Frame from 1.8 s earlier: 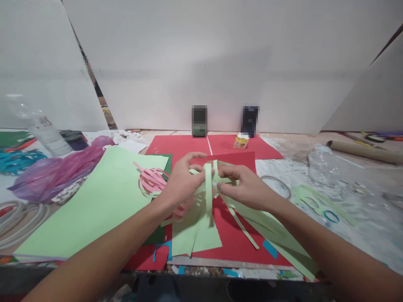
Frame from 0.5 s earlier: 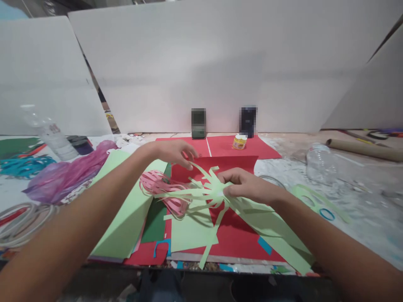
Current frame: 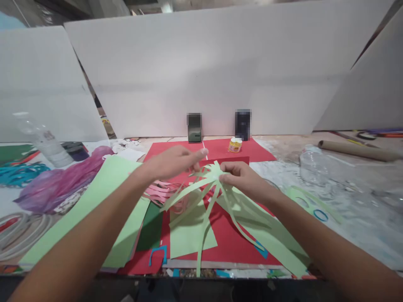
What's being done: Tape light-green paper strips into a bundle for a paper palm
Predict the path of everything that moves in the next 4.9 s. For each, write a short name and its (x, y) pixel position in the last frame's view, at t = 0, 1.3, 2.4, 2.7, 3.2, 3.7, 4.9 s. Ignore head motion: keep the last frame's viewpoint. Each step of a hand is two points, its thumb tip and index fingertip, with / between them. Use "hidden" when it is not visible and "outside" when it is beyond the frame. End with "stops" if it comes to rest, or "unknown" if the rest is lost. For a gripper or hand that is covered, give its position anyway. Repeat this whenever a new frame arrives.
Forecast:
left hand: (204, 155)/(193, 167) (209, 183)/(202, 189) (207, 181)/(197, 189) (205, 169)/(201, 169) (211, 174)/(214, 172) (210, 176)/(212, 177) (207, 178)/(209, 180)
right hand: (219, 179)/(224, 182) (219, 186)/(217, 188) (218, 183)/(219, 185) (220, 176)/(218, 179) (217, 174)/(215, 176) (216, 179)/(213, 181) (215, 180)/(214, 183)

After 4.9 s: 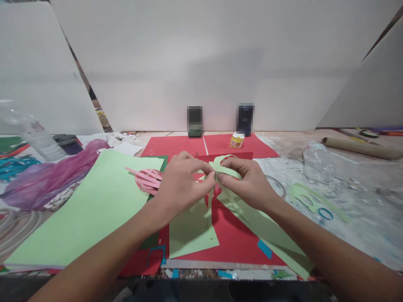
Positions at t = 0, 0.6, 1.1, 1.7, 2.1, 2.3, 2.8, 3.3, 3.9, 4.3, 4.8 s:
light-green paper strip bundle: (218, 167) (215, 164) (211, 168) (212, 162) (160, 117) (163, 125) (190, 145) (206, 155) (212, 158) (214, 160) (215, 165)
small light-green paper scrap: hidden hidden hidden hidden (228, 178) (228, 178) (229, 174) (228, 162) (219, 169) (218, 172) hidden
left hand: (211, 174)/(213, 176) (181, 153)/(180, 161) unknown
right hand: (220, 176)/(218, 180) (221, 169)/(221, 172) (218, 173)/(214, 175) (217, 170)/(209, 166) (232, 157)/(231, 159) (229, 179)/(231, 177) (231, 178)/(230, 176) (230, 159)/(230, 160) (224, 166)/(225, 164) (224, 172)/(224, 173) (230, 165)/(225, 162)

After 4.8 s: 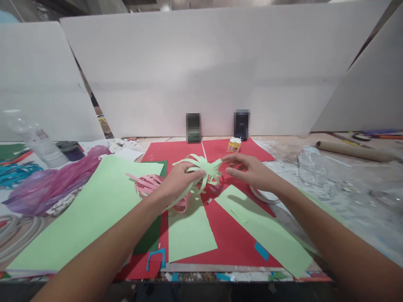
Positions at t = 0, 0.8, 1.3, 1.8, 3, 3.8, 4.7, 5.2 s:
light-green paper strip bundle: (210, 169) (210, 175) (194, 175) (194, 168) stops
white tape roll: (265, 192) (265, 192) (265, 192) (255, 182) (199, 153) (211, 178) (228, 196) (231, 225)
left hand: (210, 171)/(209, 176) (203, 181)/(203, 182) (188, 173)/(180, 182) (196, 161)/(195, 162) (187, 155)/(195, 157) (204, 177)/(201, 190) (207, 197)/(211, 191) (212, 207)/(215, 197)
right hand: (225, 170)/(222, 166) (224, 180)/(228, 181) (245, 171)/(247, 170) (251, 170)/(253, 171) (229, 165)/(229, 160) (223, 175)/(223, 182) (226, 181)/(220, 190) (224, 232)/(214, 215)

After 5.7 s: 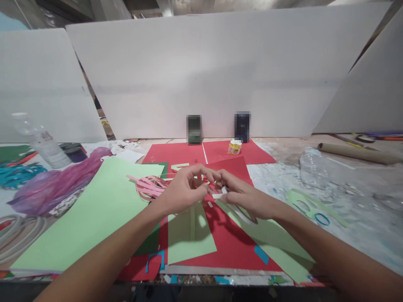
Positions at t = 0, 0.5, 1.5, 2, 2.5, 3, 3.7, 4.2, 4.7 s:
white tape roll: (236, 207) (238, 206) (238, 207) (240, 207) (217, 223) (195, 187) (217, 166) (212, 182) hidden
left hand: (211, 189)/(213, 185) (219, 193)/(218, 198) (213, 190)/(214, 195) (215, 192)/(219, 194) (208, 175)/(209, 188) (188, 154)/(195, 166) (200, 133)/(203, 138) (204, 170)/(200, 156) (205, 182)/(200, 167)
right hand: (220, 197)/(215, 188) (215, 193)/(220, 191) (214, 193)/(218, 197) (220, 182)/(225, 187) (213, 188)/(214, 197) (214, 200)/(210, 188) (227, 183)/(224, 181) (211, 178)/(212, 185) (206, 181)/(209, 185)

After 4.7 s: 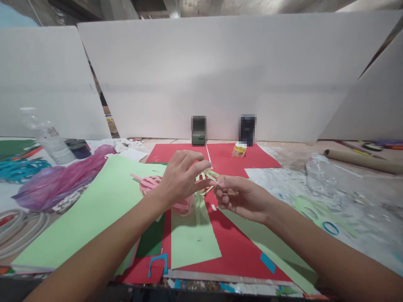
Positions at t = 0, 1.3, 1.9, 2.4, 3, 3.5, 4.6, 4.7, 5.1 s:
light-green paper strip bundle: (201, 176) (206, 167) (226, 164) (221, 169) (219, 171) (219, 173) (219, 172) (218, 172) (218, 175)
left hand: (216, 185)/(211, 168) (196, 168)/(200, 169) (198, 169)/(203, 150) (222, 177)/(218, 189) (222, 178)/(216, 191) (222, 183)/(216, 193) (220, 182)/(216, 192) (219, 182)/(216, 192) (221, 185)/(221, 188)
right hand: (217, 183)/(219, 188) (263, 166)/(262, 155) (232, 164)/(238, 157) (228, 172)/(236, 165) (226, 176)/(229, 181) stops

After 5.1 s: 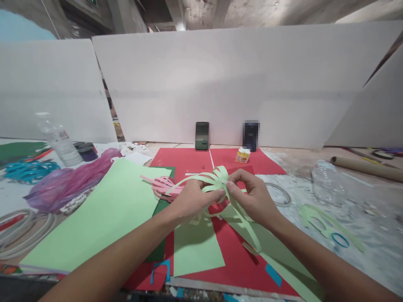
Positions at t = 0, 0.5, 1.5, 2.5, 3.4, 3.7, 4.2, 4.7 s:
light-green paper strip bundle: (222, 181) (218, 180) (222, 188) (222, 190) (222, 186) (232, 174) (229, 175) (226, 182)
left hand: (226, 191)/(225, 194) (220, 181)/(212, 194) (221, 187)/(215, 196) (222, 192)/(221, 197) (222, 185)/(216, 194) (202, 168)/(196, 157) (248, 266)/(263, 282) (229, 199)/(235, 196)
right hand: (229, 183)/(233, 189) (226, 184)/(228, 191) (228, 191)/(233, 199) (228, 195)/(234, 199) (227, 190)/(231, 196) (236, 178)/(241, 183) (235, 181)/(238, 185) (231, 187)/(232, 191)

